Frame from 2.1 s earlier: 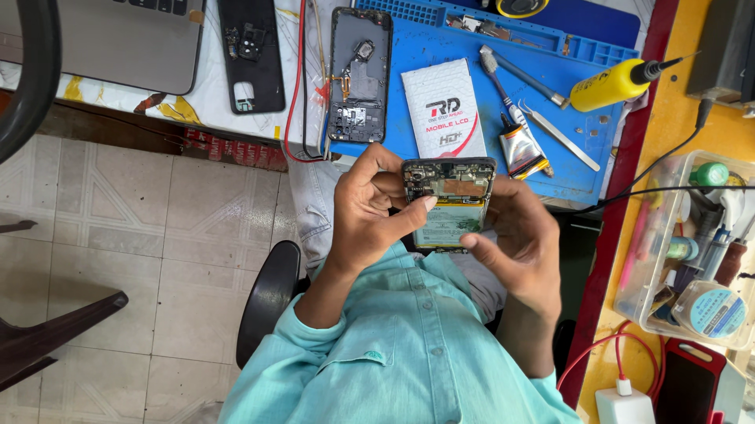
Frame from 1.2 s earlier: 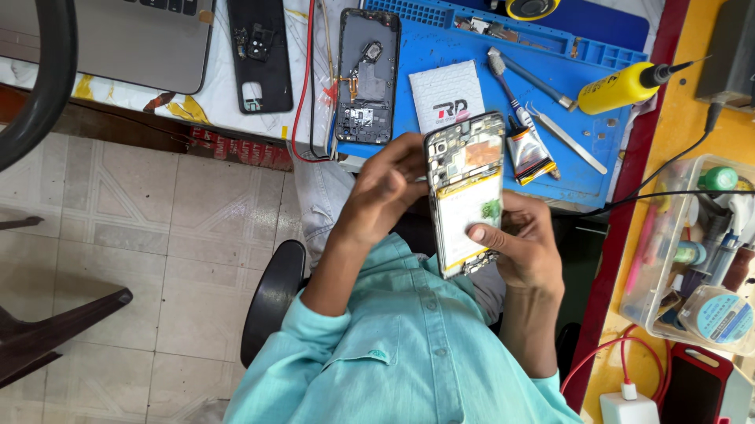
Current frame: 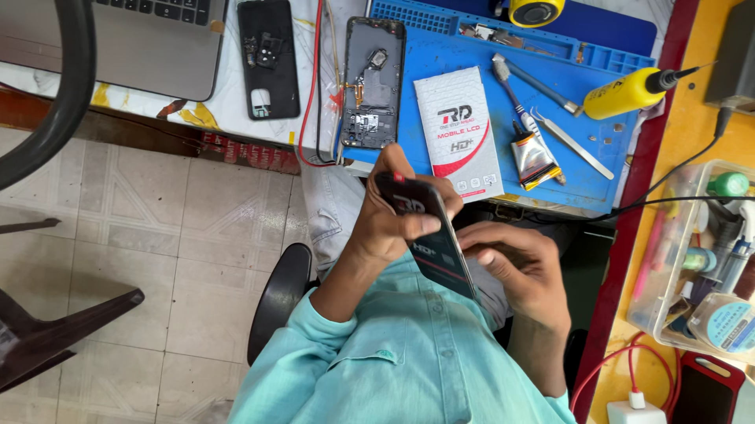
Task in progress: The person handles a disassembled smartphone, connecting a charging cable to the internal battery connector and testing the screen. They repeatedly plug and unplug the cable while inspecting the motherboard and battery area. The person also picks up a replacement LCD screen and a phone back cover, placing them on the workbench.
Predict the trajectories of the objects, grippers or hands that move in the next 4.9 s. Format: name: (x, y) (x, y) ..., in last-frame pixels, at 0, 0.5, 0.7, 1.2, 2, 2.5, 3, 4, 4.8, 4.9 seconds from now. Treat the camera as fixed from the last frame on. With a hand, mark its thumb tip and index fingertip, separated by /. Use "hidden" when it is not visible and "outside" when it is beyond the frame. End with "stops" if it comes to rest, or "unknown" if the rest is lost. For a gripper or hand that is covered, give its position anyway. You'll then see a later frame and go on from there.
opened smartphone with RD-branded screen: (429, 236) (430, 238) (431, 239) (431, 239) (450, 206) (476, 130) (476, 111) stops
left hand: (432, 227)/(405, 184) (438, 229)/(410, 185) (437, 231)/(411, 185) (439, 232)/(410, 187) (476, 189)/(440, 160) (509, 106)/(477, 81) (509, 84)/(479, 56) (507, 88)/(484, 60) stops
right hand: (477, 260)/(465, 247) (464, 246)/(464, 234) (463, 250)/(465, 237) (464, 252)/(465, 240) (490, 203)/(487, 196) (516, 123)/(514, 124) (517, 103)/(514, 103) stops

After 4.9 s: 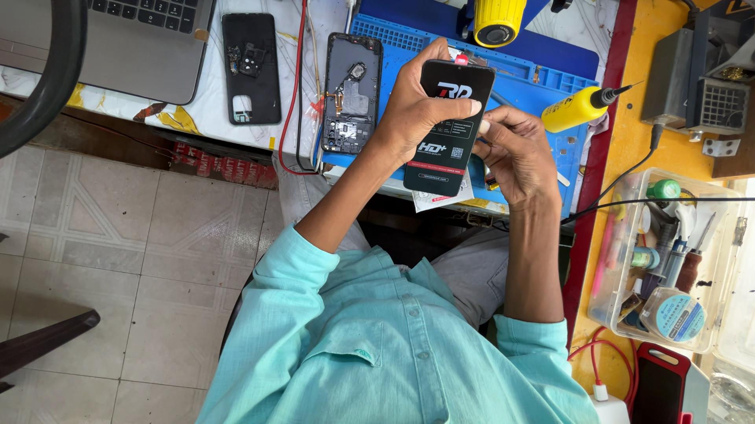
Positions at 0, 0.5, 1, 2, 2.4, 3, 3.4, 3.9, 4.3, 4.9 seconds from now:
opened smartphone with RD-branded screen: (448, 130) (447, 131) (449, 136) (448, 137) (448, 136) (435, 161) (362, 212) (231, 218) (213, 213) (226, 232)
red charging cable with green-white plug: (282, 140) (282, 140) (282, 140) (282, 140) (282, 140) (282, 140) (282, 140) (282, 140) (326, 152) (252, 197)
left hand: (474, 107)/(457, 82) (477, 107)/(453, 84) (477, 112)/(451, 88) (474, 113)/(450, 90) (474, 113)/(447, 90) (457, 137)/(423, 119) (360, 186)/(342, 173) (239, 231)/(198, 190) (214, 218)/(176, 193) (225, 245)/(205, 205)
right hand: (482, 122)/(481, 121) (483, 124)/(480, 123) (483, 129)/(481, 126) (482, 130)/(480, 127) (481, 129)/(480, 126) (451, 197)/(452, 180) (393, 241)/(394, 226) (327, 230)/(319, 225) (316, 201)/(318, 188) (319, 240)/(320, 236)

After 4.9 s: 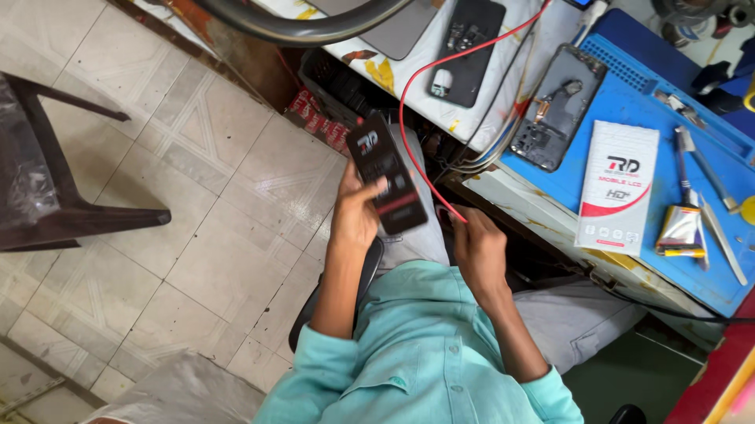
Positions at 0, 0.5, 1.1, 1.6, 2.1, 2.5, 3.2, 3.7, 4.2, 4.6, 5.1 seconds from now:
opened smartphone with RD-branded screen: (387, 173) (302, 199) (77, 313) (261, 250) (543, 278) (539, 179) (559, 179) (561, 199) (563, 174) (553, 166) (550, 170)
red charging cable with green-white plug: (409, 153) (504, 246) (339, 226) (443, 243) (430, 239) (490, 292) (513, 283) (537, 280) (574, 274) (583, 263) (589, 266)
left hand: (387, 184)/(375, 142) (293, 214)/(286, 171) (79, 315)/(48, 308) (264, 266)/(228, 222) (532, 289)/(557, 233) (539, 184)/(530, 149) (556, 174)/(554, 153) (567, 209)/(566, 144) (564, 217)/(563, 148) (567, 194)/(543, 132) (563, 198)/(534, 130)
right hand: (455, 216)/(454, 214) (403, 282)/(402, 285) (323, 243)/(315, 259) (439, 253)/(434, 253) (557, 242)/(545, 230) (613, 267)/(607, 250) (588, 264)/(596, 252) (589, 265)/(612, 260) (596, 280)/(629, 257) (610, 263)/(633, 249) (609, 260)/(645, 250)

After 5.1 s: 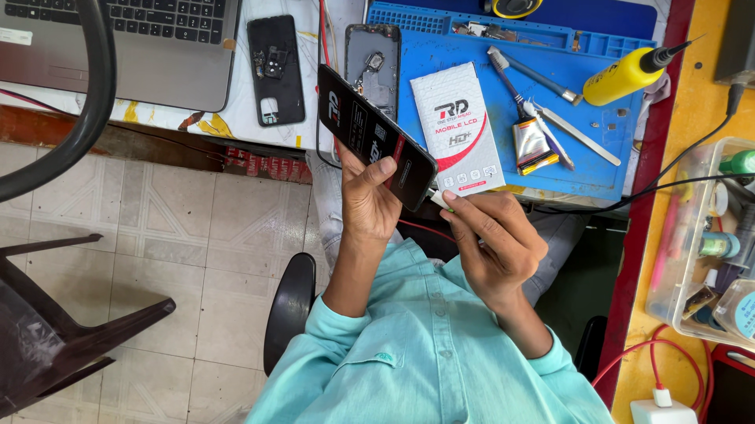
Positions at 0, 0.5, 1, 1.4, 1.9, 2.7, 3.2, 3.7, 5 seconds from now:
opened smartphone with RD-branded screen: (377, 139) (377, 136) (375, 137) (392, 155) (400, 171) (416, 166) (425, 163) (430, 166) (421, 170)
red charging cable with green-white plug: (419, 226) (413, 222) (404, 220) (411, 220) (431, 229) (414, 241) (406, 240) stops
left hand: (392, 164)/(353, 106) (398, 165)/(339, 104) (402, 167)/(329, 105) (417, 185)/(343, 116) (424, 197)/(367, 135) (434, 199)/(391, 131) (427, 185)/(402, 128) (404, 163)/(410, 134) (419, 167)/(405, 138)

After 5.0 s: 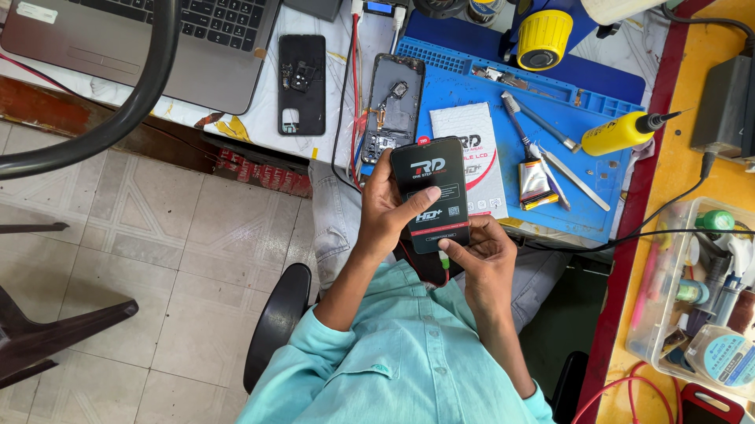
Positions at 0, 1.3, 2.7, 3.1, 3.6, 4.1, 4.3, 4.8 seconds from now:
opened smartphone with RD-branded screen: (432, 194) (429, 196) (402, 232) (418, 226) (435, 209) (453, 222) (452, 223) (451, 229)
red charging cable with green-white plug: (412, 261) (410, 261) (351, 177) (359, 185) (426, 259) (358, 145) (359, 143) (363, 156)
left hand: (434, 190)/(423, 164) (433, 188)/(422, 165) (404, 220)/(389, 206) (419, 211)/(405, 189) (439, 199)/(419, 182) (422, 218)/(418, 204) (420, 222)/(427, 217) (413, 246)/(427, 234)
right hand: (441, 243)/(455, 225) (440, 244)/(453, 227) (415, 273)/(425, 261) (431, 264)/(442, 251) (448, 249)/(463, 239) (482, 247)/(497, 249) (498, 245)/(505, 251) (501, 248)/(504, 255)

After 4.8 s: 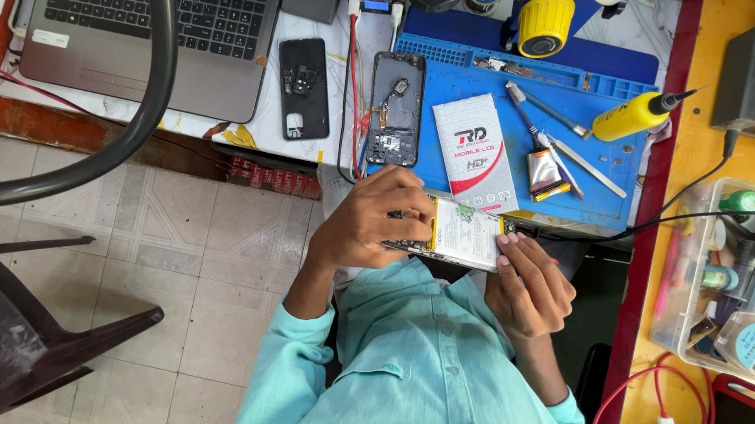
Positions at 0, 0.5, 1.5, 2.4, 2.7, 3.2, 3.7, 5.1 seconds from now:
opened smartphone with RD-branded screen: (448, 230) (465, 213) (483, 220) (486, 229) (487, 233) (459, 190) (432, 248) (402, 198)
red charging cable with green-white plug: (355, 160) (355, 124) (384, 203) (386, 201) (385, 203) (364, 199) (361, 198) (351, 131)
left hand: (410, 249)/(422, 237) (433, 211)/(392, 171) (459, 257)/(468, 214) (457, 262)/(465, 205) (461, 264)/(470, 208) (445, 224)/(451, 193) (414, 261)/(449, 218) (406, 183)/(398, 162)
right hand: (502, 247)/(504, 255) (515, 244)/(515, 251) (481, 227)/(493, 181) (482, 230)/(492, 199) (484, 232)/(496, 199) (458, 234)/(464, 203) (439, 270)/(426, 272) (454, 239)/(433, 220)

